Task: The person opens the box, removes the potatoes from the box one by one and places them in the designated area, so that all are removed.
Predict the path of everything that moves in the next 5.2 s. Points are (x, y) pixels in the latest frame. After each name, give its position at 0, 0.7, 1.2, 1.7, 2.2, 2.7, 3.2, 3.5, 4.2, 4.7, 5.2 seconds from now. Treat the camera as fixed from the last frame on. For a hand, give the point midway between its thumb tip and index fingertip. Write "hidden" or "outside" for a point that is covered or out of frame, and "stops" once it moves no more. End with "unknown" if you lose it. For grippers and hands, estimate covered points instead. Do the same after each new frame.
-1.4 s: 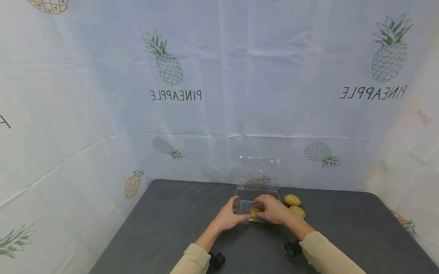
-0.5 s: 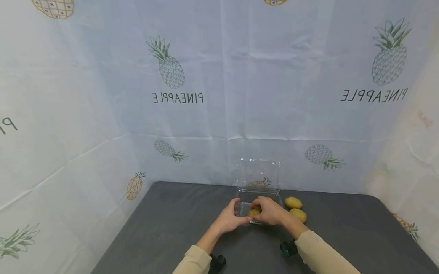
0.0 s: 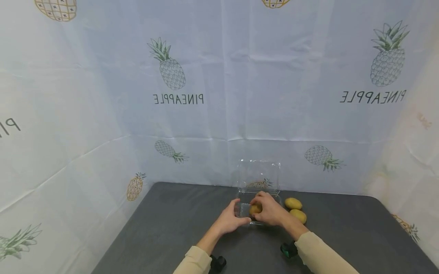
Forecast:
brownish yellow potato: (256, 211) (266, 207) (278, 207) (291, 205) (304, 202) (311, 206) (313, 209) stops
right hand: (252, 214) (262, 210) (274, 210) (289, 206) (303, 202) (310, 206) (312, 210) (311, 210) (303, 199) (289, 198) (277, 201)

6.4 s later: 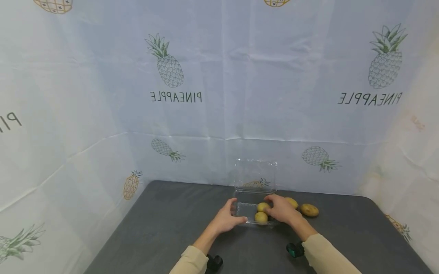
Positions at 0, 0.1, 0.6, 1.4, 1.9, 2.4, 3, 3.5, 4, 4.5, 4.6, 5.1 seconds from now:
yellow potato: (264, 208) (263, 207) (264, 208) (270, 201) (278, 200) (288, 204) (304, 211) (311, 217) (311, 221) stops
right hand: (265, 208) (264, 208) (263, 209) (269, 203) (277, 201) (287, 205) (303, 212) (312, 217) (311, 220) (309, 215) (306, 214) (291, 210)

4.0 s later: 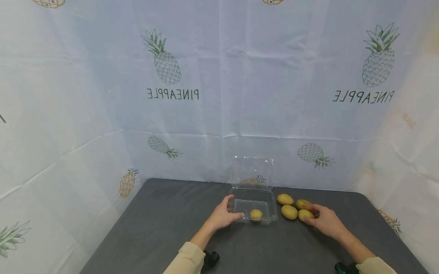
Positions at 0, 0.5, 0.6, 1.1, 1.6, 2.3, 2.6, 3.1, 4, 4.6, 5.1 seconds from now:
yellow potato: (256, 215) (256, 215) (256, 215) (256, 215) (256, 215) (256, 215) (256, 215) (254, 213) (256, 207) (265, 210) (280, 215)
right hand: (307, 216) (304, 211) (302, 210) (287, 206) (274, 205) (258, 208) (255, 211) (253, 214) (255, 209) (264, 212) (279, 216)

